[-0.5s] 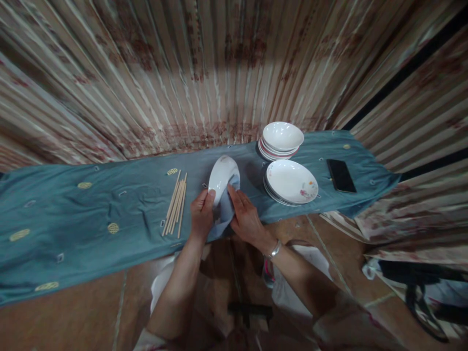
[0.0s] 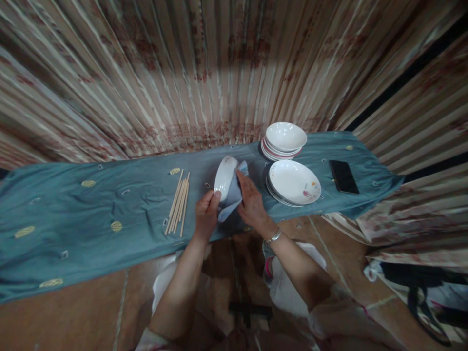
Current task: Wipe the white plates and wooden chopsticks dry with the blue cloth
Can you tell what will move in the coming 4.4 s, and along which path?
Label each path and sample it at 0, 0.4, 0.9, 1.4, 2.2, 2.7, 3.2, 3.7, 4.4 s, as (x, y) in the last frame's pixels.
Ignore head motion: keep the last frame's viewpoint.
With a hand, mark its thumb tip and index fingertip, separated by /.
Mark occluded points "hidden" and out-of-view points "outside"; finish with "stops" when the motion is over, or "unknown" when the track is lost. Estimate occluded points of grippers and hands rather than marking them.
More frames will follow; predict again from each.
white floral plate: (225, 177) (225, 176) (227, 178) (227, 177) (229, 178) (229, 179) (229, 180) (226, 183) (216, 184)
light blue cloth: (233, 194) (233, 193) (233, 203) (231, 208) (235, 191) (231, 187) (237, 184) (232, 196) (227, 211)
left hand: (219, 193)/(220, 204) (220, 193)/(219, 205) (219, 192)/(220, 203) (218, 190)/(219, 202) (225, 195)/(224, 208) (227, 198)/(231, 204) (225, 197)/(225, 208) (221, 196)/(221, 208) (207, 189)/(211, 191)
right hand: (240, 199)/(237, 170) (241, 195)/(239, 170) (243, 201)/(237, 183) (242, 213)/(230, 190) (237, 194)/(238, 164) (228, 192)/(226, 166) (241, 172)/(236, 155) unknown

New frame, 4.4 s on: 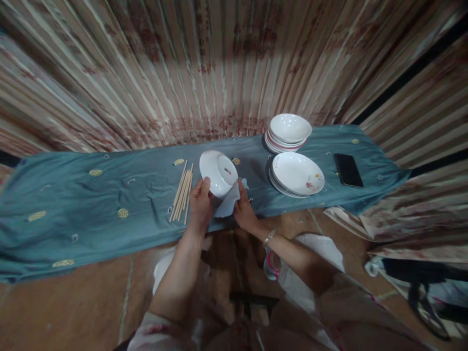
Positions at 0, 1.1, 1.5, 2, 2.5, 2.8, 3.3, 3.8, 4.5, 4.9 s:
white floral plate: (219, 173) (224, 166) (225, 175) (223, 173) (233, 183) (241, 186) (227, 178) (228, 179) (233, 180) (231, 173)
light blue cloth: (229, 201) (241, 179) (242, 179) (241, 176) (242, 168) (228, 174) (218, 191) (236, 180) (221, 184) (233, 188)
left hand: (210, 177)/(214, 179) (227, 181)/(225, 175) (204, 183)/(192, 175) (216, 195)/(212, 186) (226, 200)/(221, 190) (232, 202)/(227, 192) (221, 199)/(216, 189) (222, 199)/(216, 185) (224, 199)/(221, 191) (222, 192)/(217, 182)
right hand: (232, 200)/(237, 180) (250, 179)/(246, 166) (250, 180)/(246, 184) (250, 177)/(248, 179) (246, 174)/(250, 160) (228, 178)/(230, 162) (225, 202)/(215, 198) (243, 186)/(235, 180) (227, 194)/(215, 186) (238, 194)/(230, 190)

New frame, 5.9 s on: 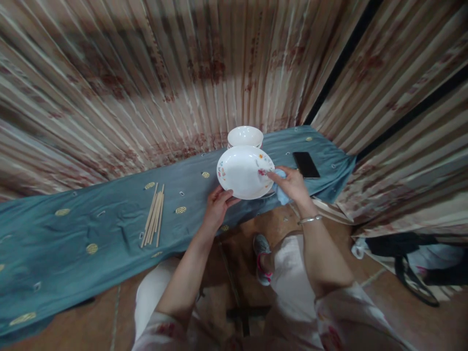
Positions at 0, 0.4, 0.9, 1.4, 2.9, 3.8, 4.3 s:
white floral plate: (246, 172) (257, 169) (260, 172) (259, 175) stops
light blue cloth: (282, 188) (286, 186) (289, 189) (287, 191) (225, 205) (207, 207) (203, 203)
left hand: (234, 191)/(232, 183) (245, 182)/(233, 174) (247, 184)/(239, 179) (247, 184)/(238, 179) (217, 201)/(216, 195) (162, 228)/(163, 229) (161, 230)/(162, 228)
right hand: (269, 172)/(269, 171) (278, 172)/(278, 172) (280, 175)/(280, 176) (278, 177)/(280, 178) (215, 196)/(214, 191) (206, 190)/(203, 197) (208, 185)/(204, 193)

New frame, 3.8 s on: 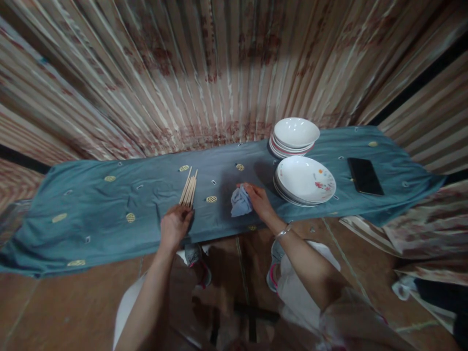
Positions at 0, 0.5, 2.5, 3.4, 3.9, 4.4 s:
light blue cloth: (241, 201) (237, 195) (244, 178) (234, 186) (250, 174) (237, 185)
single wooden chopstick: (192, 197) (194, 195) (240, 194) (234, 192) (242, 194) (238, 188)
left hand: (192, 211)/(192, 212) (190, 213)/(191, 211) (239, 205)/(238, 208) (234, 202)/(235, 207) (240, 208)/(235, 212) (235, 203)/(236, 209)
right hand: (244, 182)/(236, 188) (246, 177)/(240, 184) (244, 171)/(249, 176) (235, 179)/(238, 184) (253, 169)/(255, 171) (237, 179)/(240, 184)

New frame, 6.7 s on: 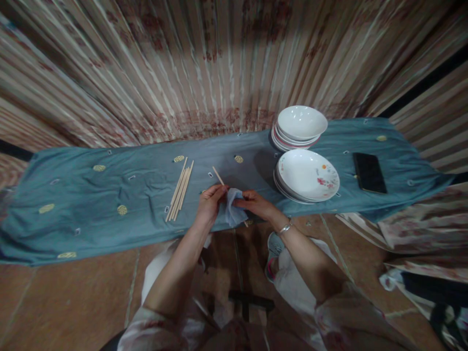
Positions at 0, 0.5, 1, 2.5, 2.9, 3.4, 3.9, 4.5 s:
light blue cloth: (235, 207) (246, 212) (248, 242) (232, 234) (229, 233) (229, 230) (227, 200) (227, 198)
single wooden chopstick: (229, 193) (241, 183) (257, 184) stops
pair of wooden chopsticks: (183, 191) (183, 191) (183, 191) (183, 191) (189, 186) (192, 186) (199, 183) (223, 187)
left hand: (229, 187)/(227, 188) (241, 187)/(239, 188) (257, 185)/(250, 187) (182, 196)/(181, 193) (185, 197)/(183, 196) (188, 198)/(188, 197) (198, 195)/(196, 194) (226, 200)/(220, 199)
right hand: (229, 204)/(238, 208) (241, 207)/(247, 211) (238, 242)/(255, 235) (226, 234)/(235, 236) (224, 234)/(233, 236) (223, 229)/(234, 231) (221, 197)/(228, 203) (221, 194)/(223, 196)

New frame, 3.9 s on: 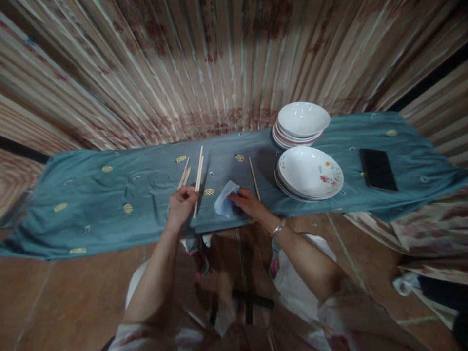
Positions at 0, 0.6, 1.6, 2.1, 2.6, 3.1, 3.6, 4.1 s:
light blue cloth: (227, 199) (227, 197) (231, 190) (242, 177) (230, 190) (235, 187) (250, 173) (243, 178)
pair of wooden chopsticks: (198, 181) (220, 185) (228, 188) (232, 194) (226, 185) (231, 187) (236, 192) (234, 189)
left hand: (199, 194)/(197, 193) (226, 198)/(220, 198) (230, 206)/(227, 205) (234, 208)/(229, 208) (228, 200)/(225, 204) (230, 198)/(228, 206) (234, 202)/(233, 208) (233, 199)/(229, 204)
right hand: (221, 195)/(228, 202) (221, 192)/(224, 194) (228, 185)/(229, 185) (240, 170)/(244, 173) (226, 186)/(228, 187) (231, 181)/(233, 182) (249, 165)/(253, 170) (241, 172)/(243, 175)

